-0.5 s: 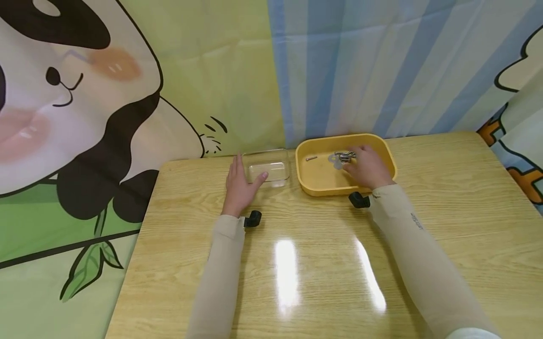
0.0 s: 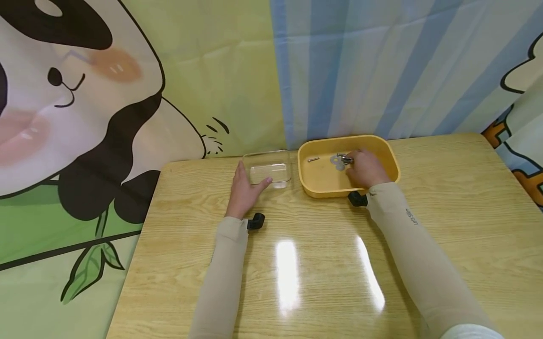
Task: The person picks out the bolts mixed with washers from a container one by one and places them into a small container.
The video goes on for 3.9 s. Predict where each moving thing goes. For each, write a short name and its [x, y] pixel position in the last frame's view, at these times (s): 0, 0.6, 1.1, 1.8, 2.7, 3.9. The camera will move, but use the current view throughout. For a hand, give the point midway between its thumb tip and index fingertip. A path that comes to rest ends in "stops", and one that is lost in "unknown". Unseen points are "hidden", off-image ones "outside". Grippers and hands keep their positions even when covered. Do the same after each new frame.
silver bolt: hidden hidden [347, 162] [340, 163] [314, 167] [289, 171]
right hand: [347, 164] [346, 166] [348, 166] [337, 164] [310, 168] [285, 173]

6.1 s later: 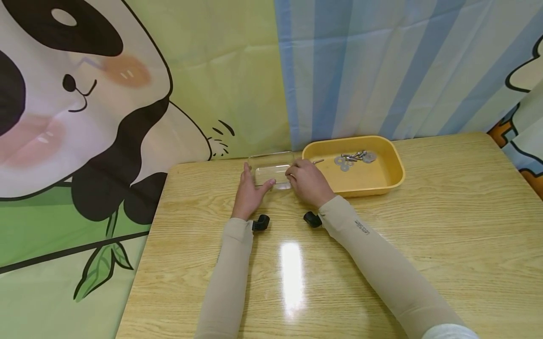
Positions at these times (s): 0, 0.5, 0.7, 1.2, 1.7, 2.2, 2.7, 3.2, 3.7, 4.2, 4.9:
small thin silver bolt: [319, 161] [319, 161] hidden hidden hidden hidden hidden hidden [315, 172] [315, 169] [314, 165]
right hand: [284, 176] [290, 172] [293, 169] [301, 166] [309, 165] [310, 165] [311, 166] [314, 169] [315, 172] [314, 173] [312, 168]

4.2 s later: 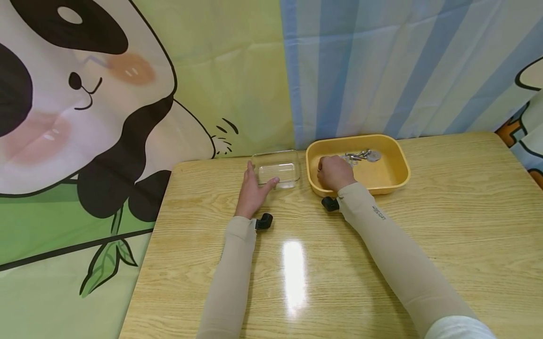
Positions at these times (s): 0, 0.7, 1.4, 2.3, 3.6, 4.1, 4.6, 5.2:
small thin silver bolt: [319, 168] [318, 164] [316, 162] [303, 163] [289, 170] [288, 173] [288, 175] hidden
right hand: [318, 172] [316, 167] [314, 163] [302, 165] [286, 171] [285, 173] stops

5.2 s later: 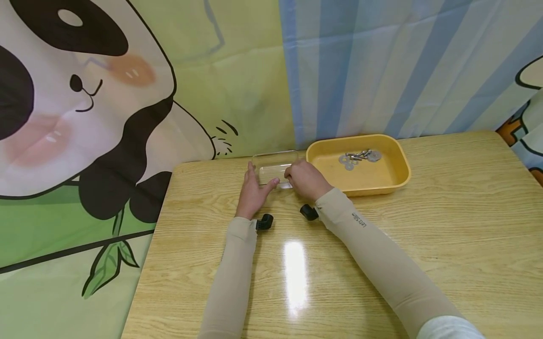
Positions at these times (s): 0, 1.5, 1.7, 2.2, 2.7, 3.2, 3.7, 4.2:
right hand: [284, 178] [305, 168] [310, 167] [327, 165] [340, 164] [348, 162] stops

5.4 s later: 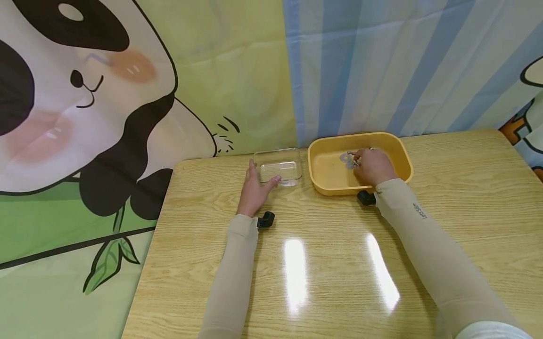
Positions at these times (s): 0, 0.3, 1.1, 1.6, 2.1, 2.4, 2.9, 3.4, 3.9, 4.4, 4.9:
silver bolt: [356, 161] [356, 161] [353, 159] [348, 158] [342, 158] [338, 159] [329, 162] [320, 162] [311, 164] [302, 167] [296, 170]
right hand: [356, 163] [354, 162] [350, 162] [346, 160] [342, 161] [337, 162] [329, 164] [319, 164] [310, 167] [301, 168] [294, 171]

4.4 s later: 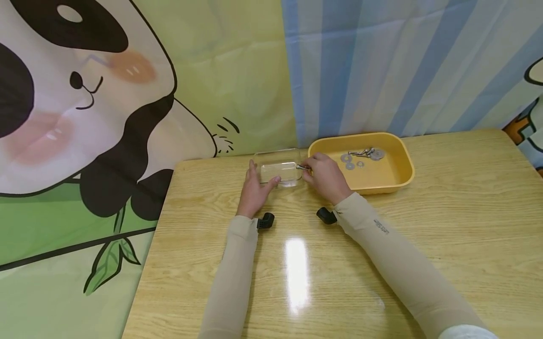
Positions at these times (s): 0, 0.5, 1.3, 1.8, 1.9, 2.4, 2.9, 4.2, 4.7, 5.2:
silver bolt: [302, 168] [296, 171] [295, 174] [295, 174] [295, 174] [274, 174] [274, 174] hidden hidden hidden
right hand: [301, 168] [295, 172] [291, 175] [291, 175] [291, 175] [294, 173] [307, 169] [353, 160] [358, 159] [360, 159]

